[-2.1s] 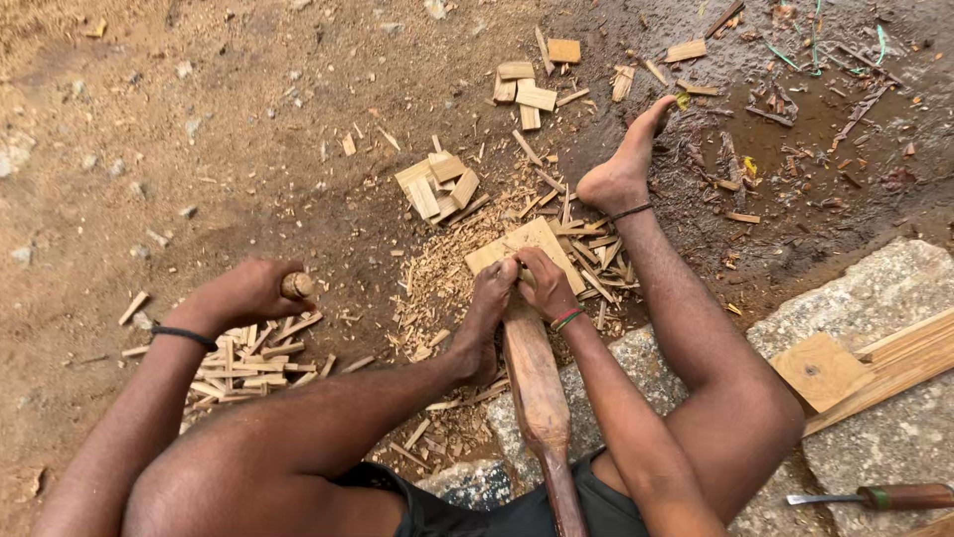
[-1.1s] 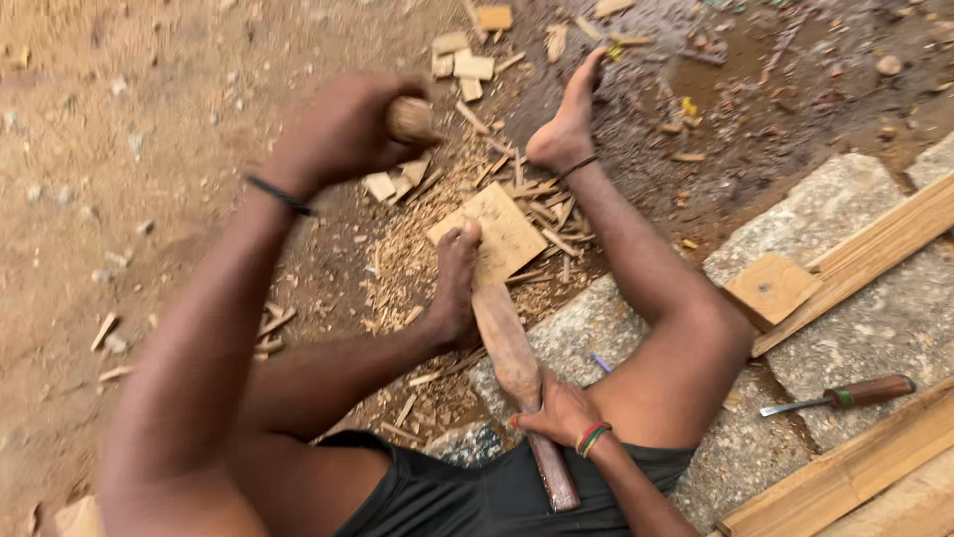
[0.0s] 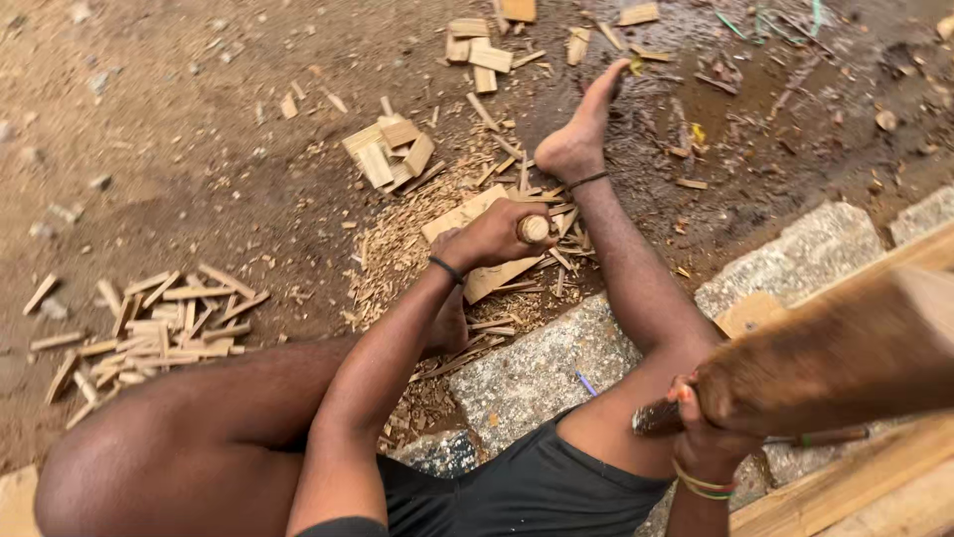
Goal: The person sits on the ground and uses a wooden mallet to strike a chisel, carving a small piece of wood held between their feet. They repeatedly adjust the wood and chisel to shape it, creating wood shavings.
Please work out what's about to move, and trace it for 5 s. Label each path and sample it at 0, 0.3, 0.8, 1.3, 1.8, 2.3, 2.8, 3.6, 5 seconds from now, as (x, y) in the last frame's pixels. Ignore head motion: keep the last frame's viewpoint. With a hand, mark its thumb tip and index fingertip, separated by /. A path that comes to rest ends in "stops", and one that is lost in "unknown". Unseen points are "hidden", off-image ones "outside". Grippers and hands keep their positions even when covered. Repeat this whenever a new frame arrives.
wooden mallet: (812, 365) (816, 377) (823, 400) (825, 373) (816, 297) (561, 230) (552, 238) (535, 235) (541, 244)
chisel with round pale-topped wooden handle: (534, 230) (533, 228) (539, 239) (513, 218) (513, 214) (496, 228) hidden hidden hidden
left hand: (556, 248)/(555, 223) (556, 249)/(547, 229) (550, 264)/(540, 246) (538, 244)/(522, 227) (540, 239)/(523, 224) (526, 242)/(522, 218) (523, 245)/(522, 208) (508, 243)/(498, 231) (507, 252)/(500, 239)
right hand: (689, 378)/(734, 361) (697, 383)/(744, 369) (737, 372)/(810, 379) (732, 339)/(825, 349) (754, 271)/(803, 263) (576, 287)/(639, 238) (586, 283)/(623, 230) (573, 281)/(600, 228) (570, 287)/(608, 237)

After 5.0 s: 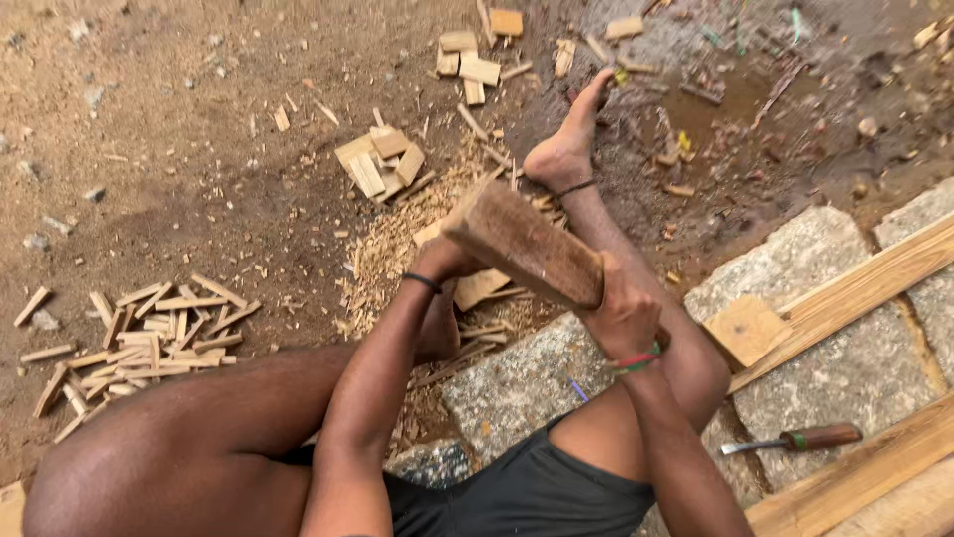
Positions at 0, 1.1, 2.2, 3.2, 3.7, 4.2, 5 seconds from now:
chisel with round pale-topped wooden handle: hidden hidden (348, 187) (363, 191) (415, 195) (432, 210) (367, 191)
thick square wood block: hidden hidden hidden hidden (682, 387) (667, 351) (473, 228)
small pale rectangular wood piece: hidden hidden (472, 230) (408, 154) (368, 106) stops
left hand: (502, 261)/(496, 248) (505, 263)/(504, 235) (378, 170)/(368, 176) (389, 176)/(372, 177) (447, 186)/(430, 183) (461, 201)/(444, 195) (394, 180)/(372, 176)
right hand: (565, 297)/(603, 247) (544, 301)/(589, 260) (456, 256)/(464, 240) (665, 292)/(665, 292) (737, 399)/(748, 398) (646, 360)/(683, 332) (487, 260)/(508, 218)

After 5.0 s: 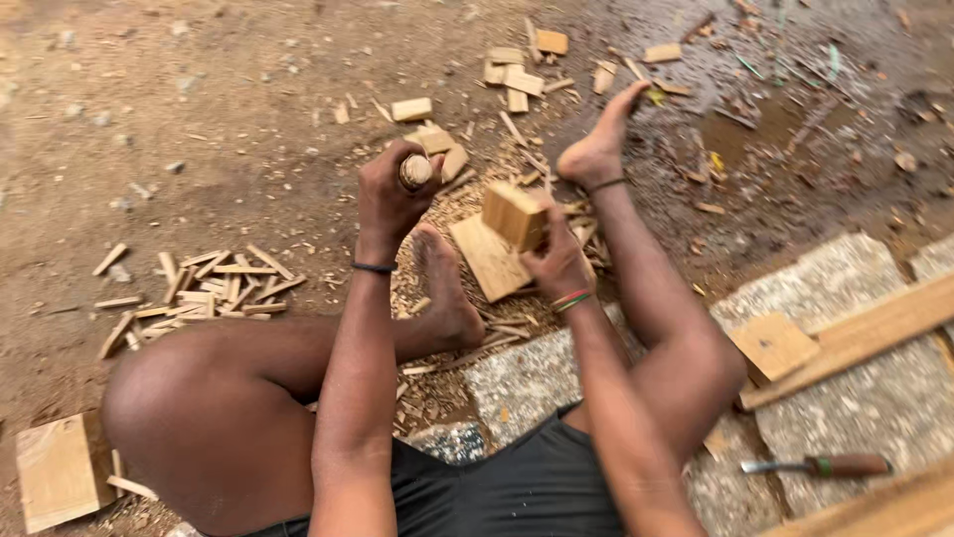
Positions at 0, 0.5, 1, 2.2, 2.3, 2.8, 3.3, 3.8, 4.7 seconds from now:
wooden mallet: (574, 247) (574, 247) (574, 247) (577, 243) (578, 241) (697, 233) (843, 276) (882, 348) (829, 249)
chisel with round pale-topped wooden handle: (416, 172) (400, 174) (393, 179) (521, 178) (533, 187) (559, 216) (549, 203) stops
thick square wood block: (513, 215) (481, 225) (497, 232) (524, 215) hidden hidden hidden hidden hidden
left hand: (441, 162)/(421, 157) (418, 161)/(401, 160) (419, 163)/(403, 160) (551, 185)/(537, 179) (562, 196)/(549, 187) (587, 227)/(575, 218) (578, 225)/(568, 216) stops
right hand: (525, 250)/(547, 209) (482, 265)/(505, 217) (507, 263)/(514, 225) (570, 295)/(613, 258) (575, 293)/(611, 259) (637, 283)/(646, 280) (709, 315)/(728, 323) (782, 297)/(876, 324) (890, 229)/(884, 239)

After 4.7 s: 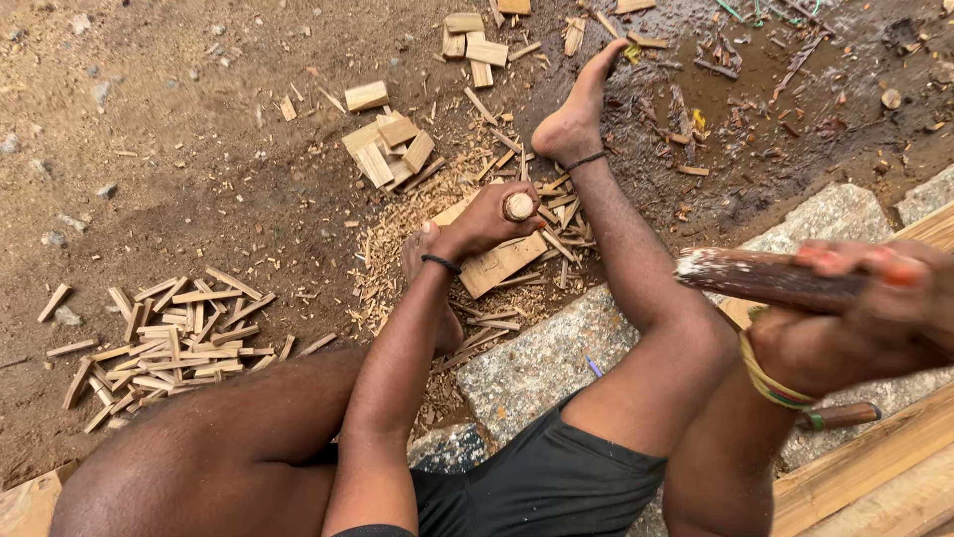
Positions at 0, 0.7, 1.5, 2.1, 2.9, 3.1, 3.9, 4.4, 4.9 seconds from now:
wooden mallet: (812, 280) (752, 207) (660, 214) (828, 258) (853, 289) (862, 329) (561, 239) (751, 259) (710, 260)
chisel with round pale-topped wooden handle: (519, 207) (513, 207) (503, 216) (512, 209) (501, 204) (507, 202) (494, 200) (486, 199) (505, 211)
left hand: (544, 226)/(532, 214) (540, 233)/(529, 219) (531, 236)/(522, 224) (541, 228)/(525, 219) (533, 224)/(514, 215) (536, 225)/(517, 216) (538, 239)/(527, 224) (520, 217)/(504, 208) (532, 227)/(515, 218)
right hand: (875, 262)/(866, 267) (656, 272)/(726, 246) (630, 284)/(708, 243) (683, 310)/(709, 308) (713, 301)/(777, 299) (773, 296)/(850, 294) (610, 287)/(635, 230) (666, 313)/(739, 291) (644, 319)/(728, 289)

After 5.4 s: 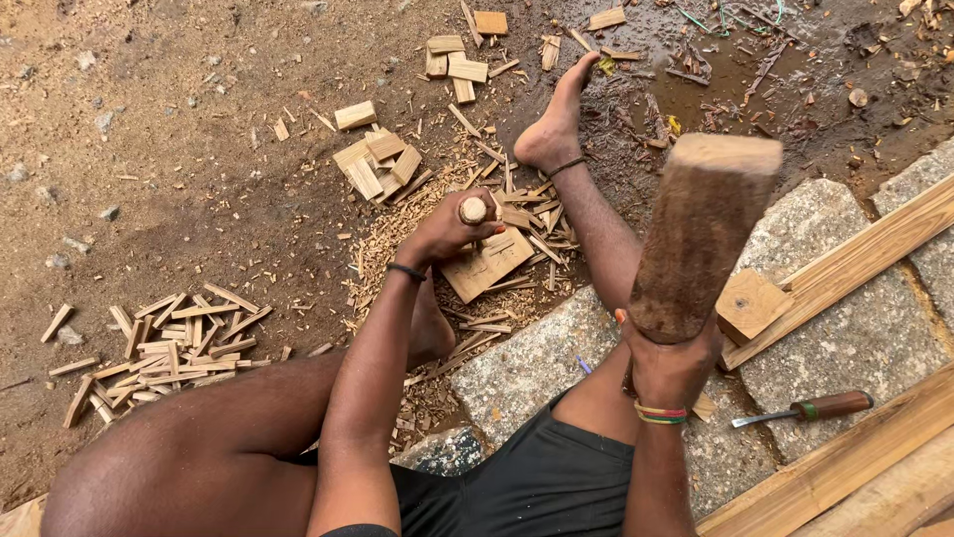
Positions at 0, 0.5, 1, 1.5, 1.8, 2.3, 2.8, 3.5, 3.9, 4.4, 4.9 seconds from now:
wooden mallet: (698, 251) (822, 306) (525, 234) (611, 231) (770, 246) (789, 267) (781, 263) (802, 309) (799, 246) (538, 227) (660, 240)
chisel with round pale-topped wooden handle: (473, 212) (481, 212) (469, 213) (457, 215) (471, 202) (488, 228) (487, 214) (480, 211) (481, 211) (472, 228) (467, 213)
right hand: (616, 313)/(689, 288) (794, 282)/(837, 273) (591, 273)/(592, 233) (571, 300)/(611, 273) (633, 302)/(662, 295) (642, 309)/(701, 297) (656, 304)/(714, 292) (695, 296)/(765, 286) (717, 233)/(735, 221) (560, 305)/(603, 256) (586, 307)/(644, 282)

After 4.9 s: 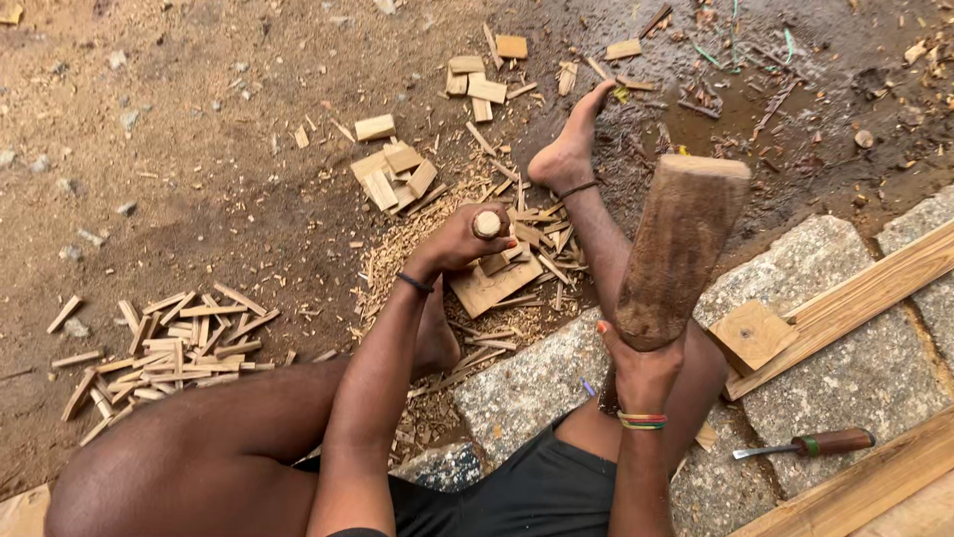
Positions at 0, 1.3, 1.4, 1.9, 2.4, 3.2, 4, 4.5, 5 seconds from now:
wooden mallet: (674, 261) (829, 321) (843, 313) (811, 288) (561, 233) (715, 303) (664, 283) (740, 256) (780, 296)
right hand: (599, 323)/(656, 302) (753, 301)/(813, 293) (834, 298)/(848, 296) outside/(917, 306) (612, 301)/(635, 263) (632, 351)/(667, 342) (602, 347)/(662, 315) (628, 323)/(664, 322) (870, 289)/(864, 284)

